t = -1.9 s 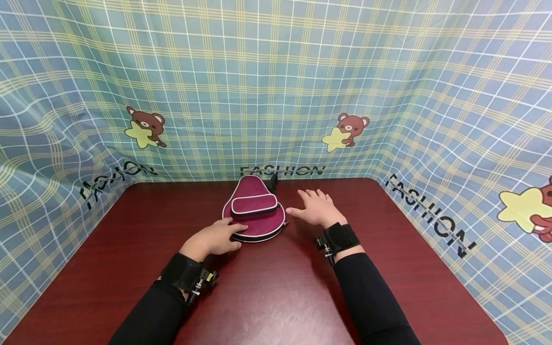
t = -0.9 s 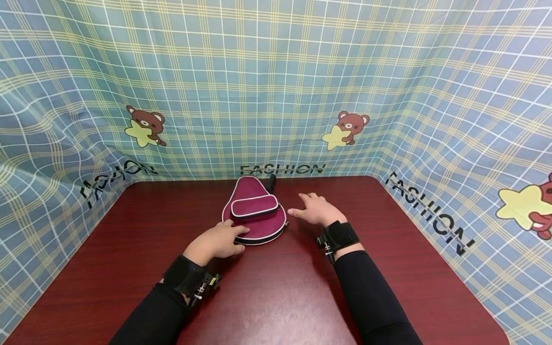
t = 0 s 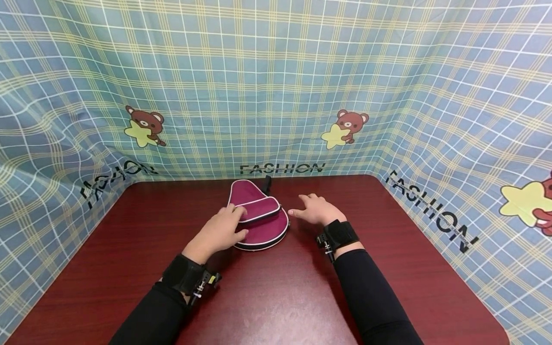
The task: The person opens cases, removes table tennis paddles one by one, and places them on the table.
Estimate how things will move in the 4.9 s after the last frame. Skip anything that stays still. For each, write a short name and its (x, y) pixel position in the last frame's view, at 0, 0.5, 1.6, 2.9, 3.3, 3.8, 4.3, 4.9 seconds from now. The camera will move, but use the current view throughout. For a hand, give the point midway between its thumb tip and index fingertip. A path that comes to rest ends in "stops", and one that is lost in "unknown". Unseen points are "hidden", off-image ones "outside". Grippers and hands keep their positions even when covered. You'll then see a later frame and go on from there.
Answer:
magenta table tennis paddle case: (256, 215) (256, 215) (259, 220) (258, 221) stops

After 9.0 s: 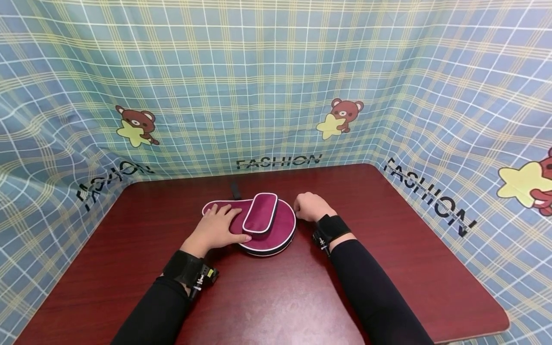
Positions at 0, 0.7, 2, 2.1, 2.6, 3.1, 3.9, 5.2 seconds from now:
left hand: (244, 224) (246, 223) (232, 222) (232, 223) (234, 226) (236, 228) (234, 223) (240, 223)

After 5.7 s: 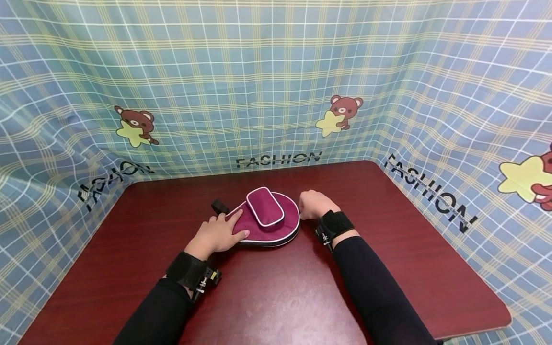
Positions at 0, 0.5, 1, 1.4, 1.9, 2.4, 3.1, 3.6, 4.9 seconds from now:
left hand: (245, 222) (247, 222) (248, 222) (240, 220) (244, 231) (245, 238) (246, 221) (257, 225) (262, 222)

